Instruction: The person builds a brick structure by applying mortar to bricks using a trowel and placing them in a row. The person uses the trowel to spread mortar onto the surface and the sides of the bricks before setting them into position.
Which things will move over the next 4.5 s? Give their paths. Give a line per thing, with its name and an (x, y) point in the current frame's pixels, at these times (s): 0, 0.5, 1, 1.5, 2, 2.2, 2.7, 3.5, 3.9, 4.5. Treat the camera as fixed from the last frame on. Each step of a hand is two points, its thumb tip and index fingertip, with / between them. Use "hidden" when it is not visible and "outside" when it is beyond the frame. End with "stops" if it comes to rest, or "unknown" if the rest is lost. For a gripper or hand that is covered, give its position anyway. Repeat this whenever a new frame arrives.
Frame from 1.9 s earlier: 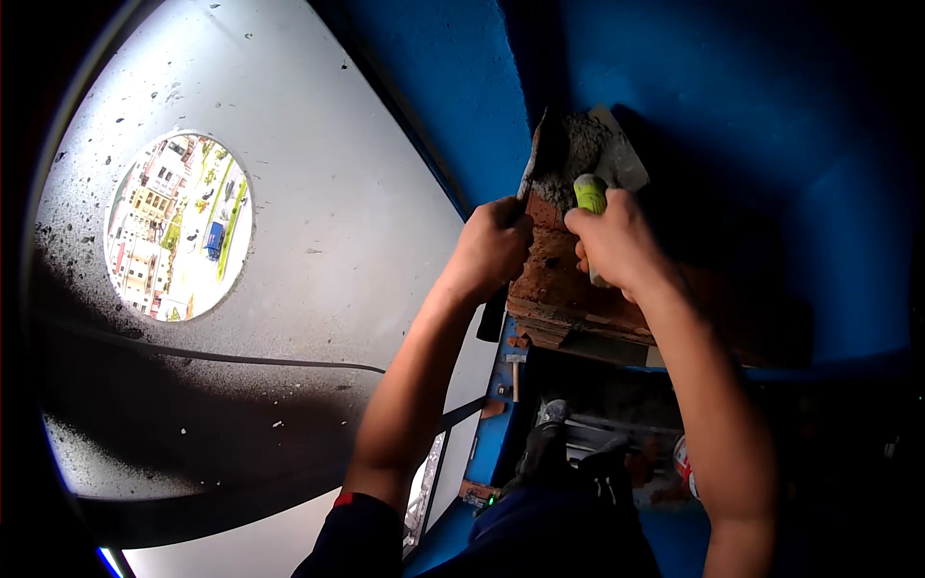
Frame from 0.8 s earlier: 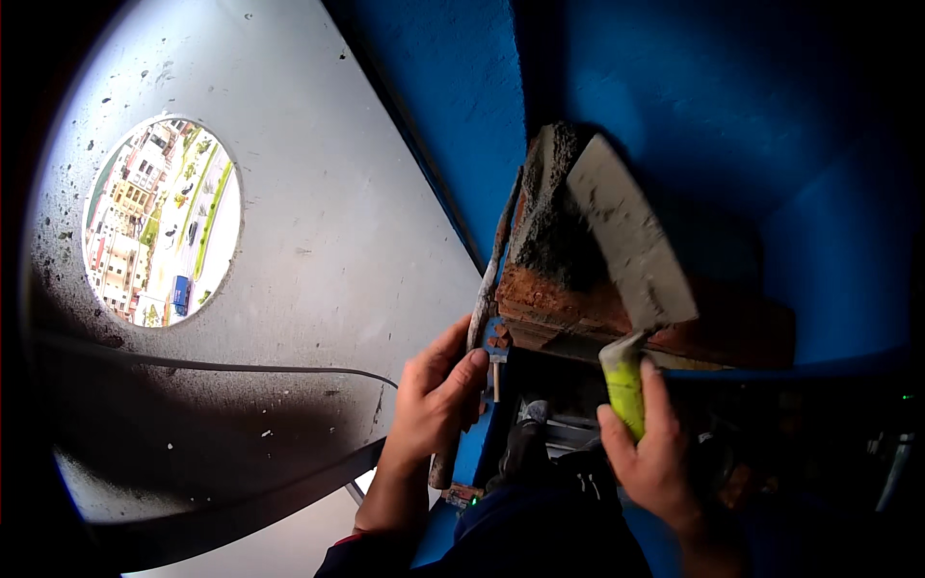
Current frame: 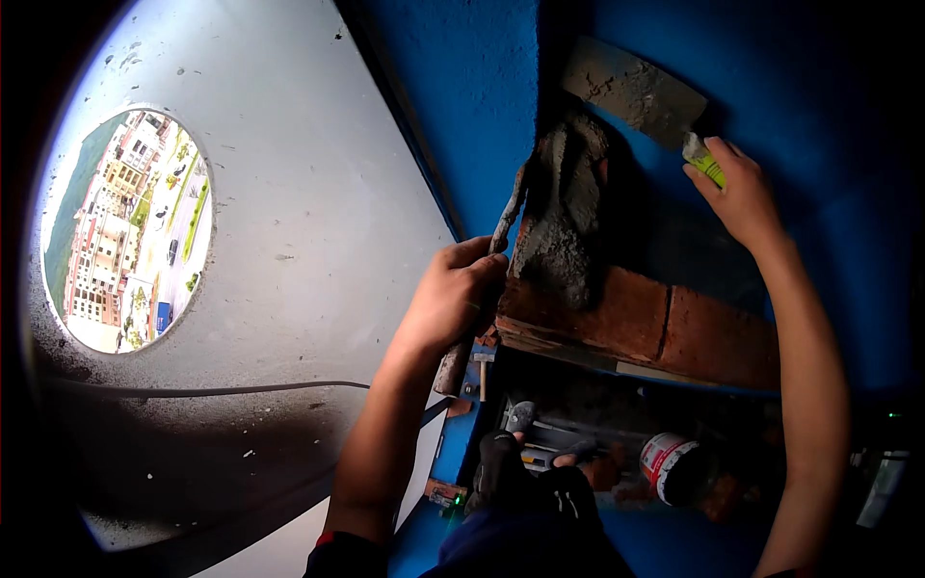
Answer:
wide trowel with green handle: (658, 113) (646, 254) (664, 284) (740, 377) (674, 521) (676, 515) (664, 490) (661, 491) (701, 507) (768, 371)
narrow all-metal brick trowel: (496, 249) (484, 298) (478, 350) (434, 356) (371, 394) (392, 397) (446, 420) (505, 433) (512, 451) (441, 468)
left hand: (503, 256)/(515, 253) (486, 319)/(494, 304) (481, 386)/(489, 363) (435, 456)/(431, 397) (390, 445)/(377, 426) (382, 456)/(381, 439) (449, 437)/(437, 430) (490, 467)/(482, 468) (500, 477)/(484, 474) (443, 493)/(432, 493)
right hand: (692, 172)/(705, 155) (697, 232)/(705, 255) (702, 287)/(725, 307) (786, 435)/(785, 425) (654, 541)/(659, 545) (663, 527)/(663, 530) (661, 495)/(662, 496) (653, 509)/(651, 508) (697, 530)/(698, 530) (780, 436)/(797, 407)

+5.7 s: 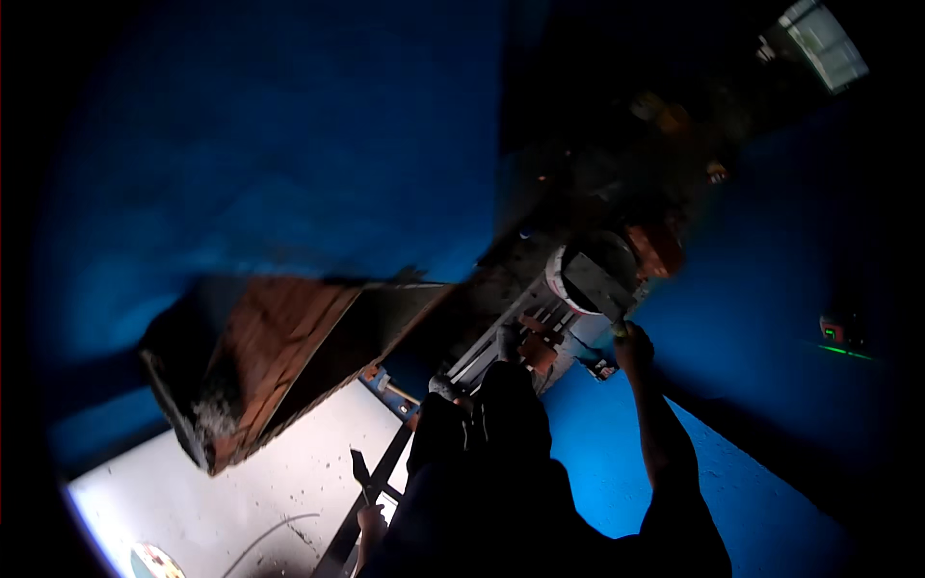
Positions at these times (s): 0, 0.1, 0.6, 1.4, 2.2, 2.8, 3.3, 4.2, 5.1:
wide trowel with green handle: (604, 293) (619, 304) (594, 284) (622, 300) (328, 277) (350, 324) (392, 332) (248, 398) (186, 502)
narrow all-metal brick trowel: (364, 488) (360, 493) (347, 506) (373, 459) (357, 481) (374, 486) (365, 481) (386, 487) (384, 483)
left hand: (380, 499)/(377, 503) (373, 507)/(371, 511) (357, 518)/(356, 524) (380, 486)/(374, 493) (369, 492)/(370, 495) (388, 495)/(387, 498) (377, 494)/(377, 497) (398, 493)/(399, 497) (398, 490)/(399, 494)
right hand: (618, 337)/(626, 326) (626, 336)/(631, 334) (595, 294)/(601, 285) (642, 329)/(646, 323) (427, 361)/(405, 300) (430, 451)/(449, 415) (378, 395)/(389, 378) (293, 472)/(310, 444) (209, 545)/(222, 528)

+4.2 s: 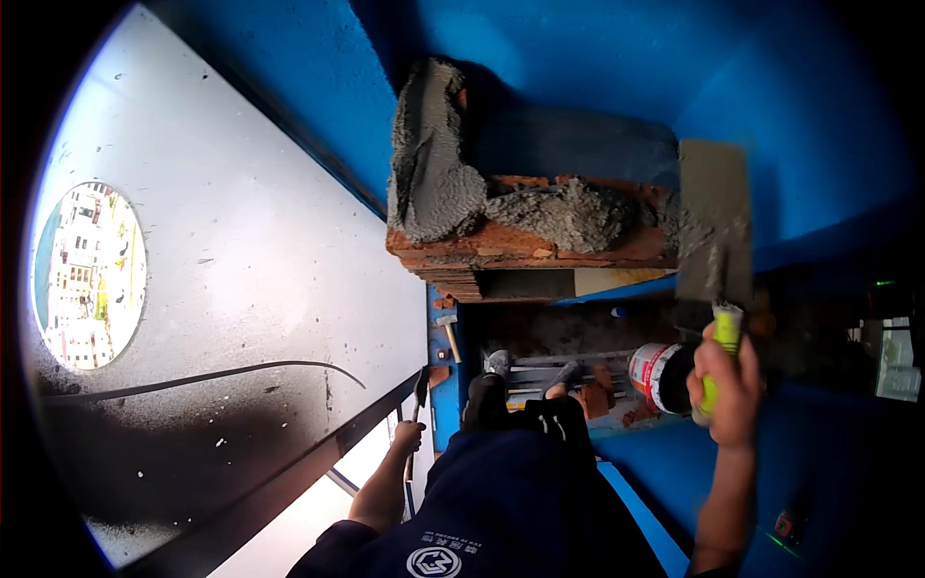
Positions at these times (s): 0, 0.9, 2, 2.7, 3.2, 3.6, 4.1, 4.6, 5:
wide trowel with green handle: (715, 267) (528, 256) (688, 187) (661, 191) (502, 301) (596, 300) (674, 272) (439, 268) (456, 271)
narrow all-metal brick trowel: (416, 412) (418, 407) (420, 396) (420, 412) (418, 403) (425, 411) (403, 374) (391, 310) (392, 316)
left hand: (424, 426)/(422, 430) (427, 423)/(424, 427) (427, 411)/(425, 415) (429, 426)/(429, 431) (428, 416)/(426, 418) (432, 426)/(431, 430) (422, 392)/(419, 401) (417, 341)/(416, 315) (421, 362)/(407, 324)
right hand: (725, 341)/(706, 332) (569, 353)/(551, 341) (727, 278)/(737, 224) (675, 345)/(665, 305) (568, 356)/(560, 330) (654, 353)/(649, 341) (713, 350)/(713, 322) (510, 289)/(505, 339) (544, 285)/(524, 332)

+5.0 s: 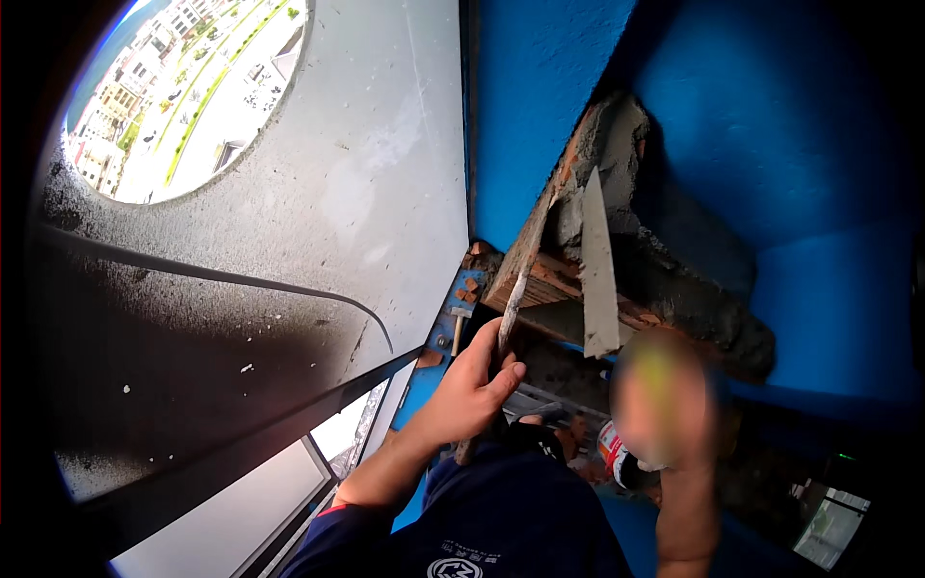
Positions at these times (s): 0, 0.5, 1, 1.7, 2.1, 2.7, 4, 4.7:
wide trowel with green handle: (603, 303) (653, 316) (692, 363) (748, 400) (788, 415) (777, 368) (773, 390) (798, 412)
narrow all-metal brick trowel: (512, 311) (509, 315) (452, 298) (479, 291) (444, 292) (444, 306) (431, 300) (443, 295)
left hand: (525, 368)/(519, 324) (519, 388)/(512, 341) (469, 376)/(457, 332) (497, 382)/(478, 330) (467, 386)/(449, 332) (465, 396)/(450, 344) (452, 392)/(441, 339) (460, 395)/(446, 338)
right hand: (676, 354)/(636, 382) (702, 400)/(671, 407) (719, 428)/(700, 426) (765, 456)/(747, 458) (797, 465)/(785, 461) (790, 418)/(775, 418) (777, 434)/(772, 450) (770, 460)/(787, 450)

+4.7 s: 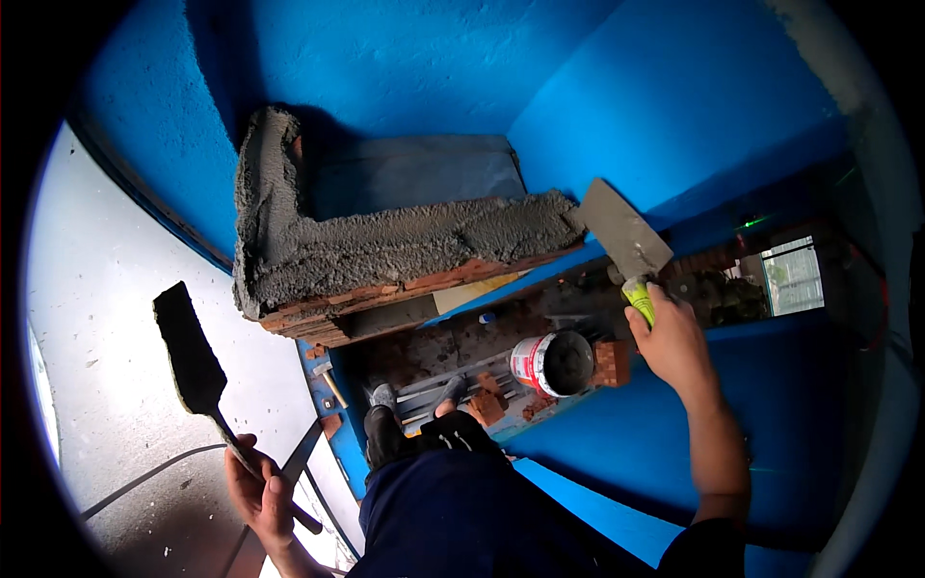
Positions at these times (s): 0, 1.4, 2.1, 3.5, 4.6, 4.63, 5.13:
wide trowel with green handle: (632, 249) (425, 313) (555, 276) (609, 267) (541, 299) (530, 302) (449, 289)
narrow all-metal brick trowel: (214, 412) (216, 450) (298, 479) (268, 459) (236, 425) (237, 422) (270, 403)
left hand: (276, 477)/(249, 436) (284, 501)/(255, 465) (381, 507)/(331, 479) (345, 495)/(305, 462) (295, 485)/(271, 445) (297, 485)/(272, 444) (330, 481)/(303, 436)
right hand: (635, 313)/(652, 289) (484, 358)/(478, 354) (611, 317)/(607, 312) (652, 278)/(638, 294) (578, 352)/(577, 362) (569, 357)/(569, 362) (476, 357)/(477, 343)

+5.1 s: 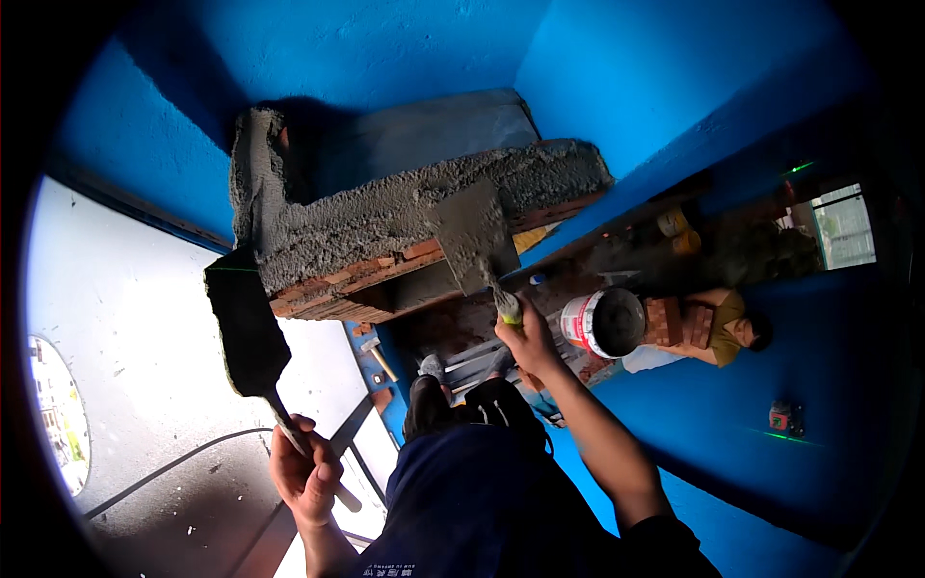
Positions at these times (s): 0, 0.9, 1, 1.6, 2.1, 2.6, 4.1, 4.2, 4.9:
wide trowel with green handle: (481, 253) (603, 367) (615, 350) (620, 324) (620, 324) (620, 324) hidden hidden hidden
narrow all-metal brick trowel: (270, 393) (469, 372) (510, 356) (556, 374) (556, 416) (544, 407) (698, 331) (699, 333) (521, 312)
red brick: (542, 353) (542, 353) (542, 353) (542, 353) (547, 356) (526, 326) (613, 361) (609, 364) (210, 237)
left hand: (327, 467)/(308, 423) (471, 421)/(461, 412) (503, 397)/(503, 393) (554, 387)/(551, 386) (532, 351)/(544, 346) (514, 327)/(511, 321) (624, 387)/(527, 328) (620, 386)/(515, 326) (220, 219)/(197, 181)
right hand: (501, 325)/(503, 311) (614, 376)/(609, 386) (630, 367)/(625, 371) (540, 393)/(533, 398) (540, 422)/(538, 431) (522, 417)/(518, 428) (618, 401)/(623, 367) (618, 401)/(624, 367) (559, 402)/(551, 381)

